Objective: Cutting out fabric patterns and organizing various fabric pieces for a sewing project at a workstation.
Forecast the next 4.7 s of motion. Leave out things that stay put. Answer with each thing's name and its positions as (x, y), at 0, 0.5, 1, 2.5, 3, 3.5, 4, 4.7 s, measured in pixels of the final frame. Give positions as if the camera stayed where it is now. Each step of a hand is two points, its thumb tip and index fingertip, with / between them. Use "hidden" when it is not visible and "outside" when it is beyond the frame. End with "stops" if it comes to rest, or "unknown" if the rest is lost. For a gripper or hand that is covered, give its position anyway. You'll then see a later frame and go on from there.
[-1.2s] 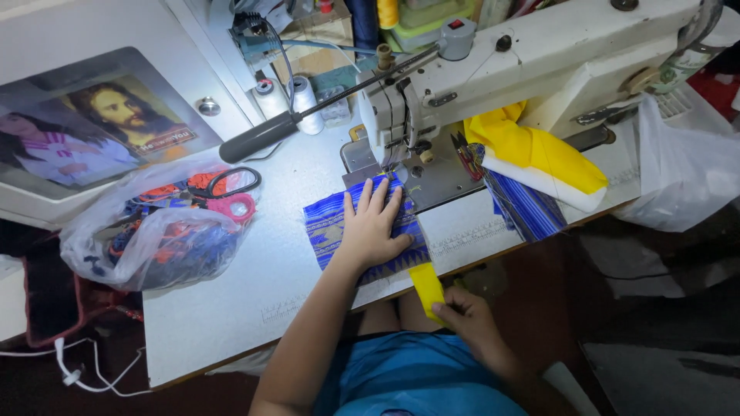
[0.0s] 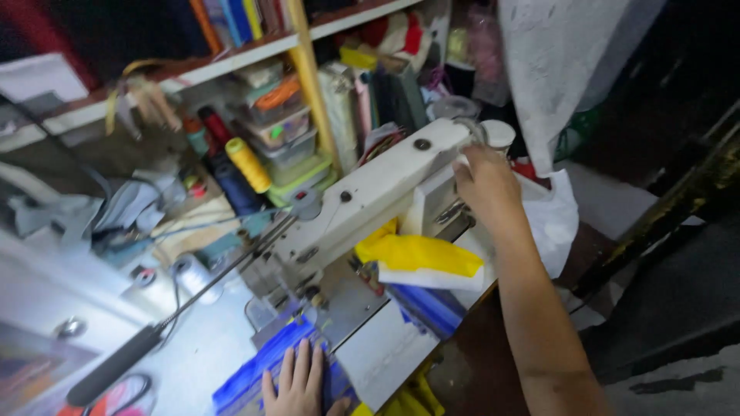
blue patterned fabric piece: (281, 381) (281, 376) (281, 370) (279, 399) (279, 398) (278, 393) (272, 377) (257, 355)
yellow fabric strip: (402, 400) hidden hidden outside outside outside (356, 403) (348, 391)
sewing machine handwheel: (469, 134) (471, 126) (477, 134) (464, 158) (464, 158) (464, 158) hidden hidden
right hand: (458, 165)/(462, 150) (466, 116)/(467, 120) (477, 115)/(478, 126) outside/(357, 414) outside outside/(353, 412) outside/(345, 395) (324, 396)/(322, 371)

